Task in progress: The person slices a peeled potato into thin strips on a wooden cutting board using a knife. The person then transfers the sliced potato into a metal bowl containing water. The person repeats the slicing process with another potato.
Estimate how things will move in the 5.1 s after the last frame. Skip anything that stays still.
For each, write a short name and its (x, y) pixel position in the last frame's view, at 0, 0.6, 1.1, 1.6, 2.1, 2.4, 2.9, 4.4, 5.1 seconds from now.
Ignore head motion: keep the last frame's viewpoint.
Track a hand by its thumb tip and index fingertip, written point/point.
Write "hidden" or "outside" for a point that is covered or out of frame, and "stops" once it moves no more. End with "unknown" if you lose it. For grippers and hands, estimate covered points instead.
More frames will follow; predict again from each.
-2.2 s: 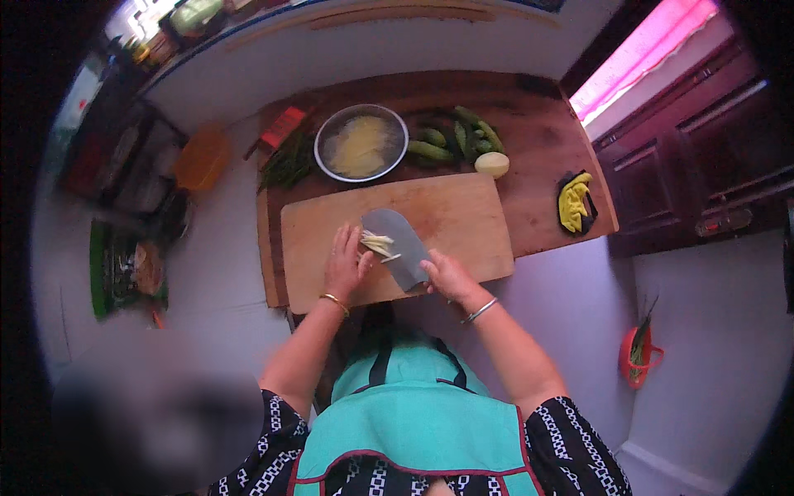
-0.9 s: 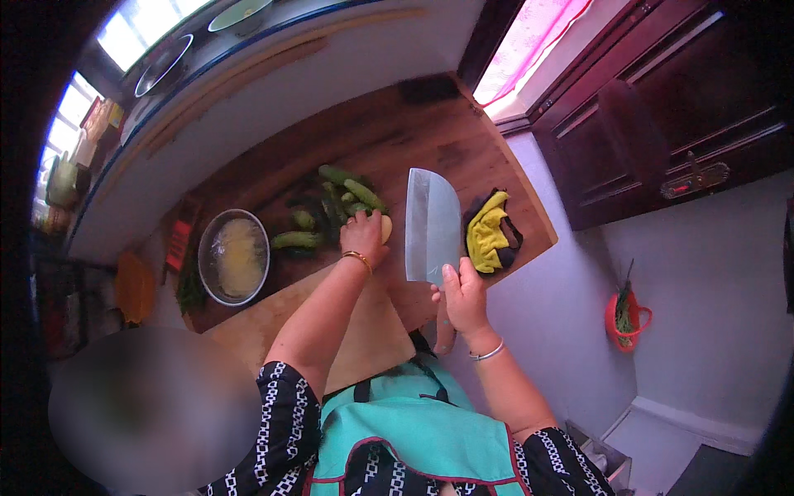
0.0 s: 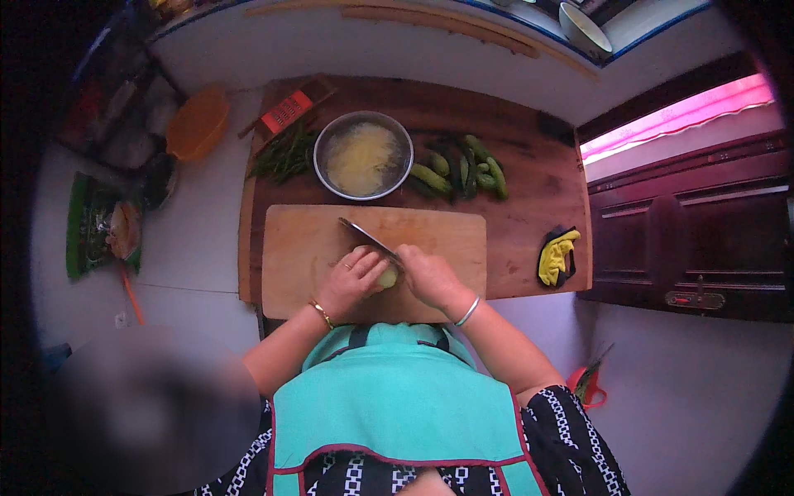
steel cleaver: (373, 242) (369, 241) (374, 246) (370, 244) (368, 250) (371, 247) (368, 251) (369, 257) (373, 260)
right hand: (408, 266)/(405, 256) (413, 271)/(411, 264) (412, 269)/(412, 265) (405, 268)/(406, 262) (414, 277)/(411, 269) (408, 269)/(408, 263) (415, 278)/(409, 267) (410, 279)/(407, 270) (419, 287)/(418, 278)

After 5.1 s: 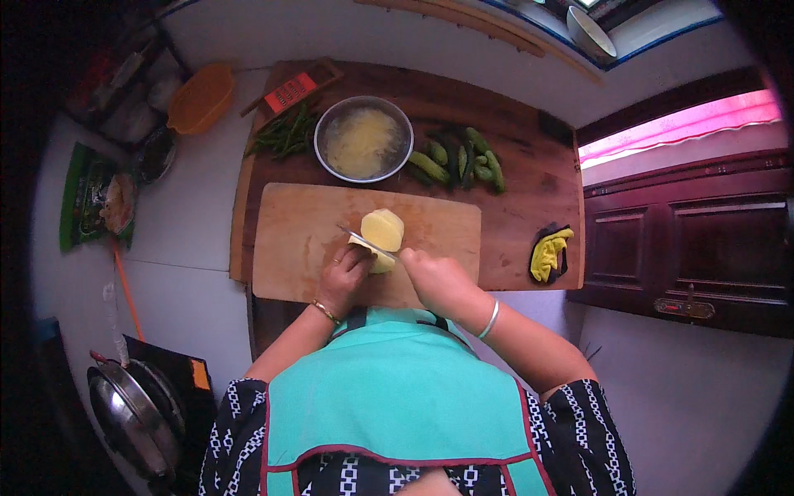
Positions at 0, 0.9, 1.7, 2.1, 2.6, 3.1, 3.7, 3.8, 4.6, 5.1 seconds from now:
steel cleaver: (371, 244) (377, 251) (377, 253) (367, 245) (365, 248) (364, 245) (368, 242) (368, 245) (364, 248) (379, 259)
right hand: (416, 273)/(415, 264) (420, 278)/(415, 268) (419, 280)/(416, 270) (402, 267)/(403, 261) (405, 275)/(404, 266) (401, 270)/(396, 260) (415, 273)/(407, 261) (415, 277)/(407, 263) (402, 276)/(398, 267) (422, 286)/(422, 279)

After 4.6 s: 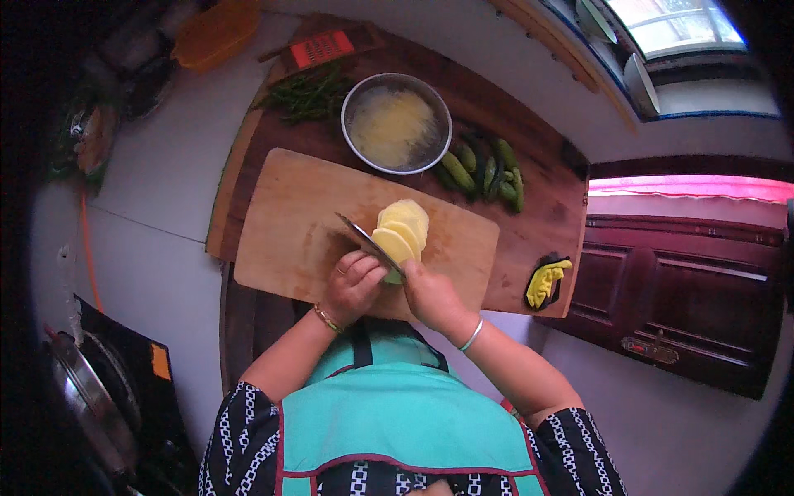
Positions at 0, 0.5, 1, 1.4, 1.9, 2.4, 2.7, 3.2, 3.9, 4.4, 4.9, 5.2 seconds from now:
steel cleaver: (372, 244) (393, 263) (383, 250) (389, 261) (379, 247) (375, 250) (377, 244) (380, 254) (385, 261) (370, 247) (385, 262) (364, 246)
right hand: (409, 283)/(407, 273) (437, 301)/(438, 293) (424, 295)/(420, 282) (429, 300)/(430, 290) (420, 292)/(421, 281) (413, 286)/(413, 280) (416, 288)/(415, 279) (420, 295)/(419, 284) (427, 302)/(423, 290) (403, 285)/(404, 275) (423, 304)/(422, 290) (398, 286)/(402, 275)

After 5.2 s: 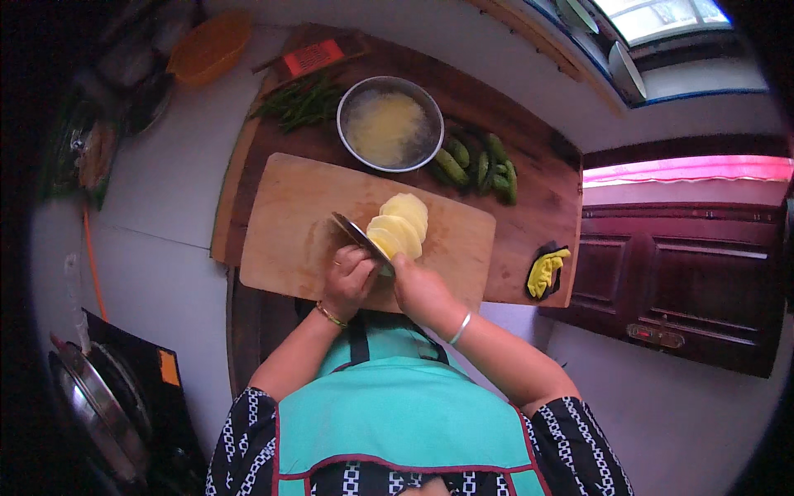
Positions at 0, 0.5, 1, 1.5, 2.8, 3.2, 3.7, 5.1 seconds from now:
steel cleaver: (365, 243) (381, 246) (376, 250) (373, 239) (376, 244) (369, 245) (367, 243) (362, 238)
right hand: (400, 281)/(403, 270) (419, 286)/(419, 275) (412, 287)/(414, 277) (409, 277)/(410, 266) (412, 279)/(415, 271) (402, 280)/(404, 270) (403, 275)/(405, 265) (391, 273)/(396, 262)

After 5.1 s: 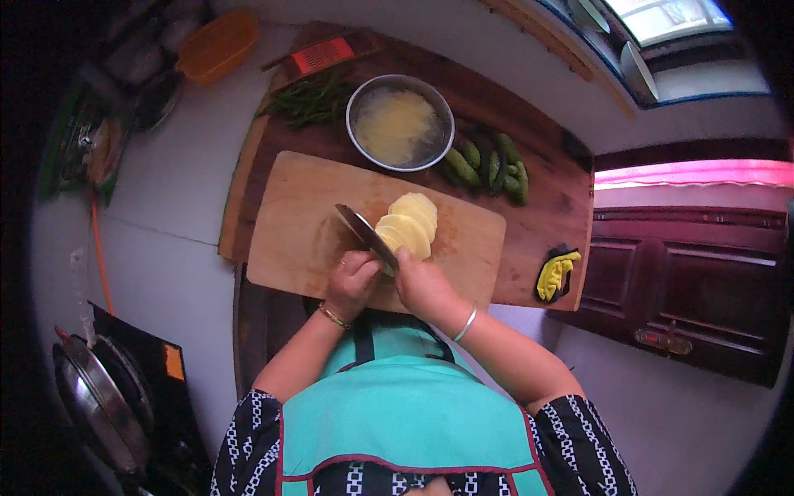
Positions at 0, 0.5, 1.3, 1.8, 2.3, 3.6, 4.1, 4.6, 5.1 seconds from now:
steel cleaver: (370, 237) (382, 247) (374, 235) (460, 218) (459, 217) (458, 199) (490, 196) (463, 211) (416, 212)
peeled potato: (406, 228) (404, 226) (406, 226) (400, 219) (395, 220) (394, 244) (390, 247) (372, 246) (390, 245)
left hand: (377, 268)/(379, 261) (371, 267)/(376, 259) (378, 266)/(379, 257) (414, 260)/(419, 201) (413, 236)/(414, 186) (406, 242)/(416, 195) (426, 198)/(431, 193) (407, 226)/(409, 219) (402, 258)/(405, 211)
right hand: (398, 272)/(403, 262) (419, 282)/(421, 274) (405, 269)/(409, 254) (469, 256)/(477, 242) (472, 253)/(475, 242) (468, 246)/(466, 230) (494, 229)/(484, 225) (471, 245)/(477, 248) (439, 253)/(442, 249)

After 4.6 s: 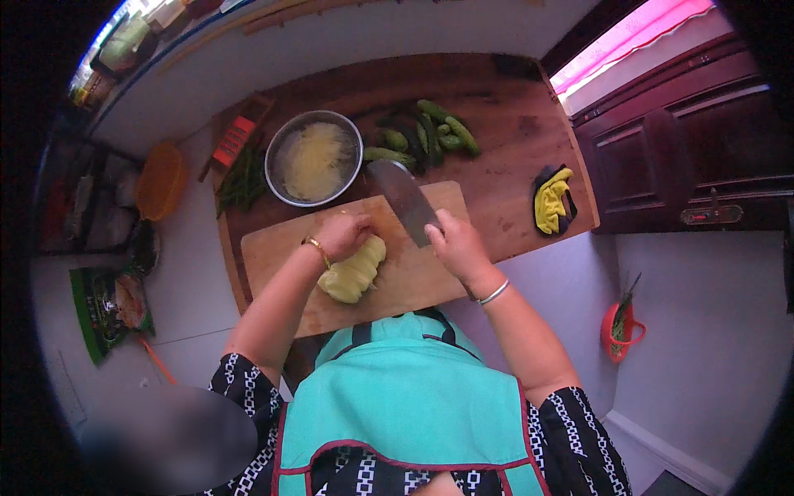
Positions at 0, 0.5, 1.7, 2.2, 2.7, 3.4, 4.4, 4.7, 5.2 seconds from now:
steel cleaver: (404, 202) (367, 225) (357, 227) (359, 231) (353, 227) (352, 227) (362, 237) stops
peeled potato: (354, 268) (365, 261) (366, 262) stops
left hand: (372, 238)/(372, 230) (379, 268)/(359, 228) (371, 263)/(373, 247) (371, 262)/(372, 246) (371, 260)/(371, 246) (371, 261)/(368, 249) (366, 268)/(365, 255) stops
right hand: (428, 228)/(437, 227) (406, 248)/(406, 244) (394, 250)/(393, 241) (395, 258)/(395, 250) (387, 253)/(385, 241) (386, 257)/(385, 247) (396, 265)/(395, 253) (389, 272)/(390, 263) (393, 271)/(393, 263)

